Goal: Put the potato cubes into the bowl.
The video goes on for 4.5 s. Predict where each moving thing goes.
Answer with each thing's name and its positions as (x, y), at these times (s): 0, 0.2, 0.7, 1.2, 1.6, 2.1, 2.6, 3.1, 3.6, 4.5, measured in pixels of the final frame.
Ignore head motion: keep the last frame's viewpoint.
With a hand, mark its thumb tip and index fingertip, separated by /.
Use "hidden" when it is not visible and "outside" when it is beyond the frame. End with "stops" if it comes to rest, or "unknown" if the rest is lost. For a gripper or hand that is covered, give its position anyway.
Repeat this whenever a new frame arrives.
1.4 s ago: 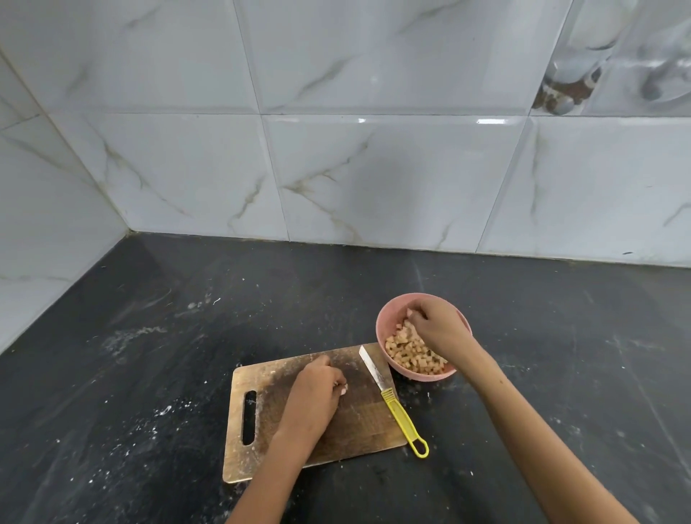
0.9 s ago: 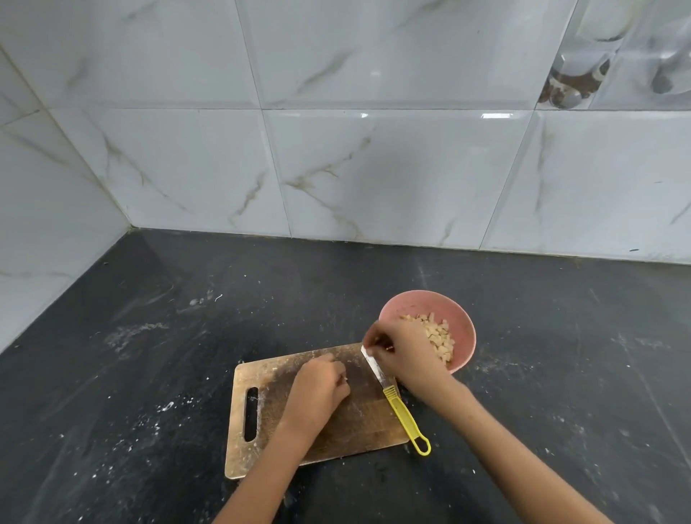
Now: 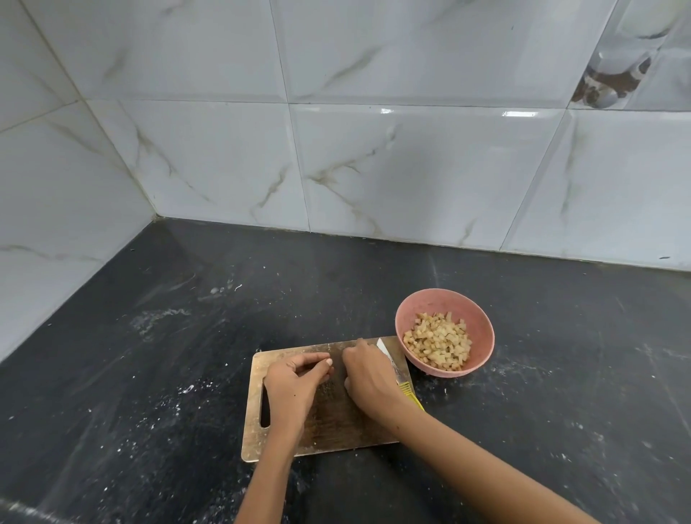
left hand: (328, 364)/(328, 355) (327, 360)/(326, 353) (406, 314)/(405, 305) (418, 309)/(425, 305) (426, 289)/(438, 296) (418, 304)/(426, 298) (371, 370)/(369, 358) (363, 350)/(370, 356) (335, 342)/(339, 335) (327, 364)/(335, 347)
right hand: (350, 364)/(347, 356) (344, 363)/(348, 363) (443, 310)/(429, 307) (428, 317)/(424, 311) (440, 312)/(432, 309) (462, 313)/(443, 307) (381, 337)/(373, 334) (371, 362)/(363, 348) (448, 309)/(434, 302) (447, 320)/(432, 316)

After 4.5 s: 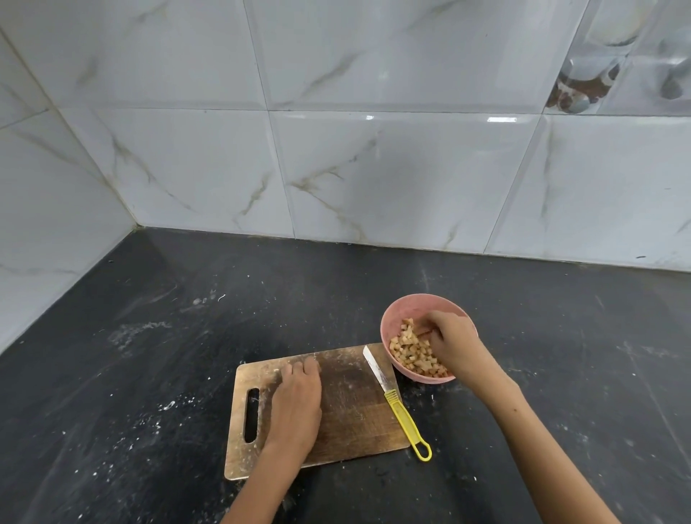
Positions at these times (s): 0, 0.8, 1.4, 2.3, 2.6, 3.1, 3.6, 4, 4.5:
yellow-handled knife: (395, 402) (395, 402) (395, 402) (395, 402) (395, 402) (395, 403) (389, 403) (383, 401) (382, 396)
pink bowl: (428, 338) (428, 338) (423, 339) (421, 351) stops
diced potato cubes: (416, 351) (416, 351) (416, 351) (423, 369) (423, 373) (410, 373) stops
left hand: (312, 375)/(320, 357) (413, 323)/(402, 311) (418, 376)/(419, 368) (400, 385)/(399, 356) (398, 396)/(380, 362) (405, 419)/(383, 368) (395, 414)/(387, 369) stops
right hand: (432, 326)/(417, 321) (433, 317)/(422, 311) (431, 325)/(423, 315) (430, 343)/(423, 312) (438, 345)/(420, 331) (403, 367)/(398, 332) (418, 351)/(407, 330) (409, 358)/(401, 326) (406, 368)/(403, 344)

